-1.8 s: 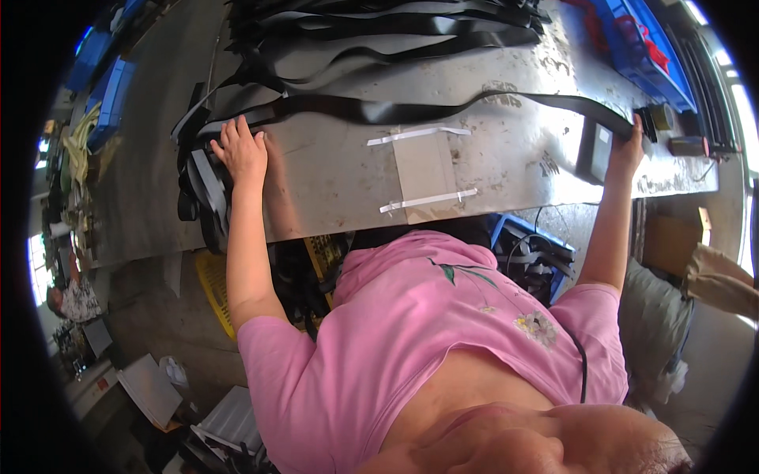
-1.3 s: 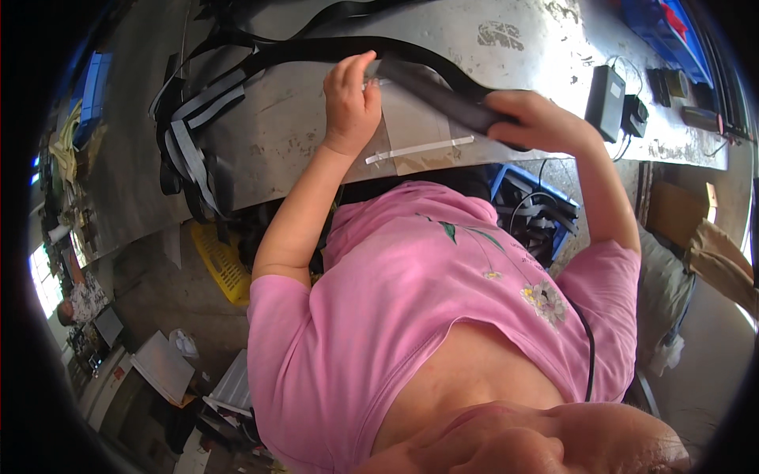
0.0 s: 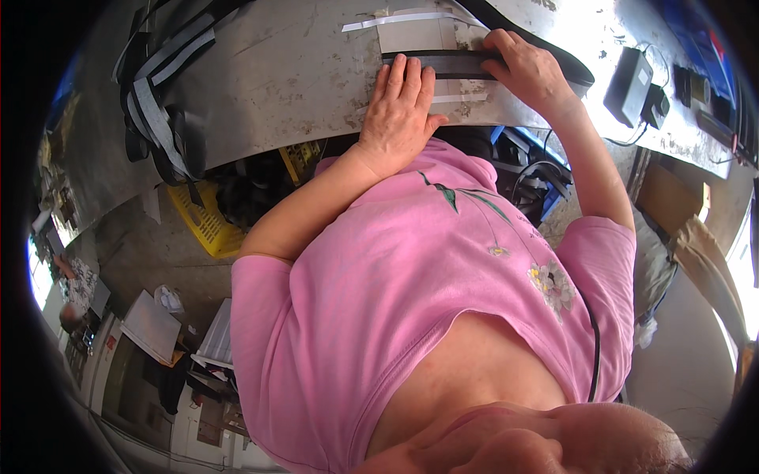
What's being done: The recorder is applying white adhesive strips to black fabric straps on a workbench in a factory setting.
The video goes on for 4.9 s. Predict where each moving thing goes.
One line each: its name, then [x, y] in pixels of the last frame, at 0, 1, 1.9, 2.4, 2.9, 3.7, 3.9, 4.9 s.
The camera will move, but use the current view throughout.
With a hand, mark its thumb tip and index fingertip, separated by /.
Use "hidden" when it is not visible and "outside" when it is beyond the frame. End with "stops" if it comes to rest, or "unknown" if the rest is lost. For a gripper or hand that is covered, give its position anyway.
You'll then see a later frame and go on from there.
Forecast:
black strap with grey stripe: [489, 14] [503, 25] [513, 32] [548, 48] [551, 48] outside outside outside
left hand: [442, 117]/[434, 71] [442, 114]/[444, 74] [454, 81]/[443, 77] [459, 99]/[446, 54] [454, 104]/[447, 59] [458, 104]/[455, 60] [379, 47]/[386, 25] outside/[223, 4]
right hand: [487, 62]/[492, 44] [453, 49]/[459, 49] [452, 50]/[456, 50] [483, 42]/[477, 35] [487, 65]/[510, 37] [465, 79]/[469, 49] [439, 108]/[446, 55] outside

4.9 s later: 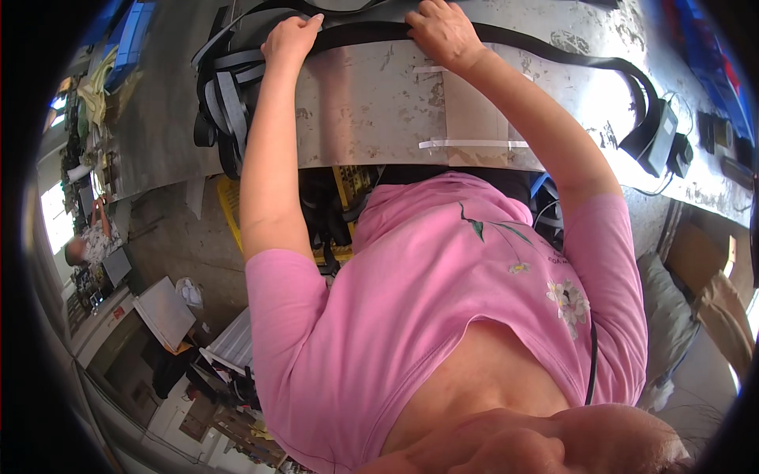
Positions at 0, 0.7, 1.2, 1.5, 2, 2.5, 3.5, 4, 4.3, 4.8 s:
black strap with grey stripe: [528, 44] [634, 87] [636, 93] [635, 92] [638, 97] [636, 95] [641, 110] [643, 117] [644, 121] [645, 124]
left hand: [313, 18]/[304, 26] [480, 136]/[477, 97] [493, 150]/[484, 105] [492, 154]/[482, 109] [489, 151]/[489, 109] [491, 151]/[489, 109] [503, 124]/[491, 104] [512, 137]/[494, 92] [507, 138]/[494, 95] [506, 143]/[501, 97]
right hand: [416, 33]/[416, 24] [530, 134]/[528, 102] [551, 143]/[550, 110] [551, 142]/[549, 111] [520, 117]/[519, 93] [503, 88]/[508, 90] [501, 86]/[505, 86] [538, 97]/[541, 82] [530, 104]/[546, 82] [531, 104]/[546, 83]

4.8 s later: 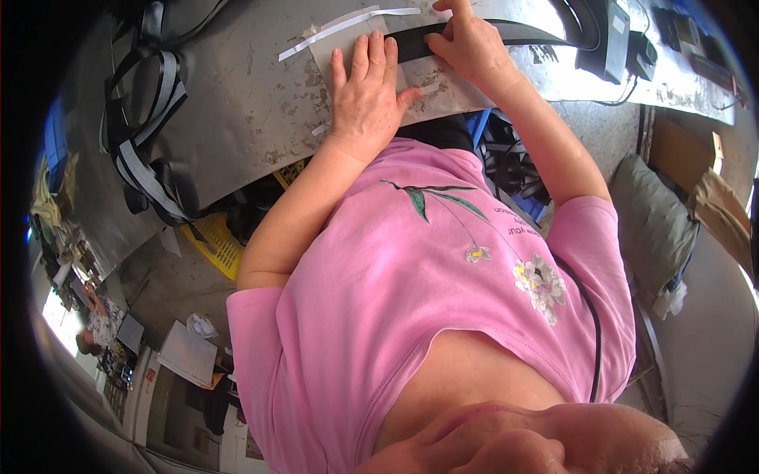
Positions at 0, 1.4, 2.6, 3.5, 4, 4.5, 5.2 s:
black strap with grey stripe: [584, 24] [587, 5] hidden hidden hidden hidden hidden
black strap with grey stripe: hidden hidden hidden [138, 110] [220, 102] outside outside
left hand: [414, 90]/[390, 43] [381, 73]/[366, 28] unknown
right hand: [432, 37]/[443, 8] [398, 88]/[384, 50] unknown

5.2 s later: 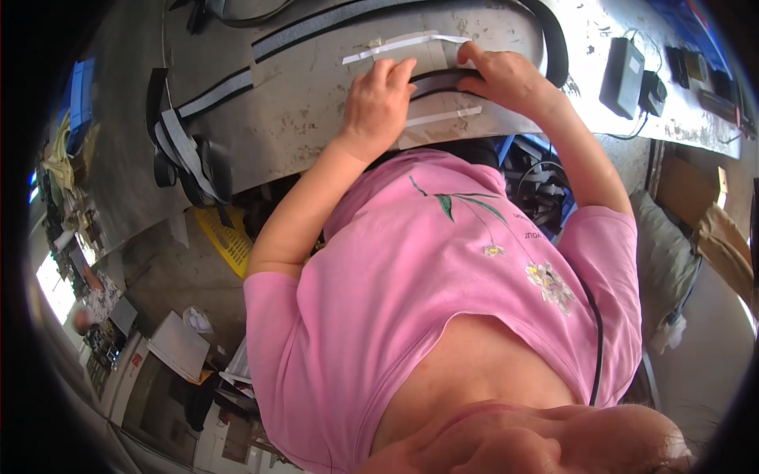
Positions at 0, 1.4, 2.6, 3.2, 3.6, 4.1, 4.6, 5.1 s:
black strap with grey stripe: [540, 12] [561, 28] [571, 46] [576, 52] [575, 50] [578, 56] [577, 54] [523, 1]
left hand: [409, 89]/[414, 66] [449, 125]/[439, 81] [416, 93]/[396, 63] [448, 91]/[440, 89] [458, 105]/[438, 67] [458, 111]/[440, 69] [459, 118]/[444, 69] [392, 85]/[399, 61]
right hand: [461, 79]/[464, 56] [460, 73]/[461, 64] [446, 59]/[454, 61] [444, 58]/[449, 58] [468, 49]/[465, 50] [477, 74]/[489, 44] [476, 72]/[488, 44] [440, 110]/[438, 61]

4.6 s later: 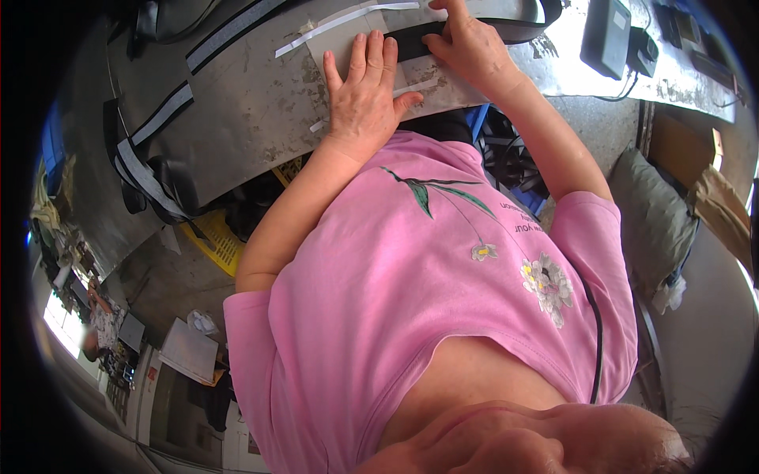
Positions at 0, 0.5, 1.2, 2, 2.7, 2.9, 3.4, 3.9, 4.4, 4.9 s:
black strap with grey stripe: [550, 9] outside outside outside outside outside outside outside [591, 0] [590, 8]
left hand: [417, 93]/[393, 42] [335, 69]/[338, 41] [278, 35]/[261, 22] [401, 100]/[377, 55] unknown
right hand: [431, 40]/[442, 7] [394, 87]/[385, 34] outside [411, 33]/[425, 18] [451, 24]/outside [449, 24]/outside [395, 20]/[405, 13] [389, 19]/[406, 25] [390, 20]/[404, 25] [400, 19]/[403, 6]

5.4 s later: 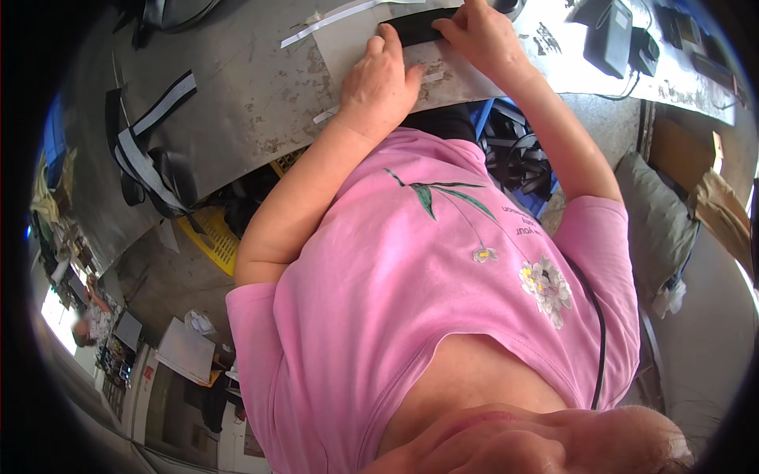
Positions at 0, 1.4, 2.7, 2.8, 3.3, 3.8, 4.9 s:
black strap with grey stripe: [587, 9] outside outside outside outside outside outside
black strap with grey stripe: [136, 160] [136, 160] [136, 160] [136, 160] [136, 160] [136, 160] [205, 96]
left hand: [420, 67]/[387, 27] [406, 63]/[391, 31] [158, 26]/[164, 10] [155, 34]/[162, 19] [155, 15]/[157, 11] [106, 322]/[113, 340] [258, 108]/[230, 86]
right hand: [444, 22]/outside [493, 31]/outside outside outside outside outside [245, 22]/[252, 11]

